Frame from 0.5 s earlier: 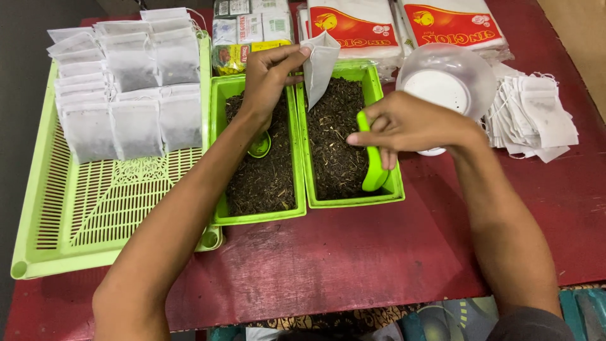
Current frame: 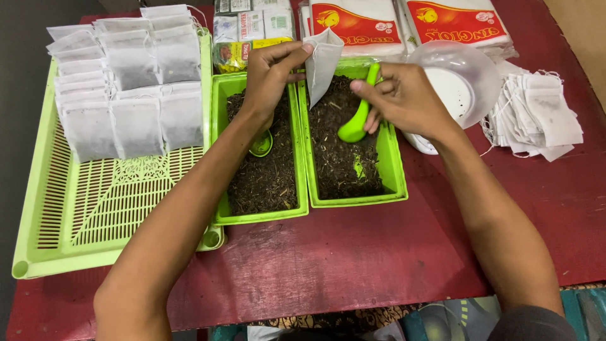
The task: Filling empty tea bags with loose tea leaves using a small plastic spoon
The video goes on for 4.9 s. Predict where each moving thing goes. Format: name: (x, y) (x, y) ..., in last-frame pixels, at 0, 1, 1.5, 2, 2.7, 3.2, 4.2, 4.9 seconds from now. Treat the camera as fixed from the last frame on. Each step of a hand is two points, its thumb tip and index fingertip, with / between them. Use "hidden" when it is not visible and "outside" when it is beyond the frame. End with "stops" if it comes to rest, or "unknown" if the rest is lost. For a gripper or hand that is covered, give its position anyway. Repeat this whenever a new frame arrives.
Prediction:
green plastic spoon: (361, 112) (346, 137) (362, 87) (390, 62) (368, 112) (376, 88) (349, 92) (359, 84)
right hand: (353, 88)/(365, 102) (339, 113)/(342, 120) (378, 50)/(380, 62) (411, 24)/(410, 43) (355, 99)/(364, 101) (386, 90)/(378, 81) (355, 95)/(357, 90) (371, 78)/(372, 74)

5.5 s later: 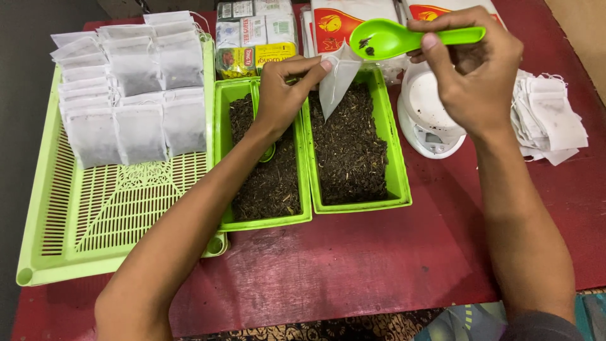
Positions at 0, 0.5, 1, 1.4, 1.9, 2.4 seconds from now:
white empty tea bag: (338, 80) (342, 88) (315, 53) (320, 60) (321, 64) (323, 67)
green plastic spoon: (407, 39) (379, 50) (380, 59) (379, 91) (375, 100) (377, 101)
left hand: (329, 67)/(330, 60) (332, 71)/(336, 68) (302, 43)/(302, 33) (308, 48)/(308, 38) (311, 52)/(310, 42) (313, 56)/(313, 49)
right hand: (423, 33)/(430, 28) (397, 63)/(388, 68) (389, 70)/(387, 58) (390, 89)/(385, 75) (385, 96)/(378, 86) (382, 90)/(382, 84)

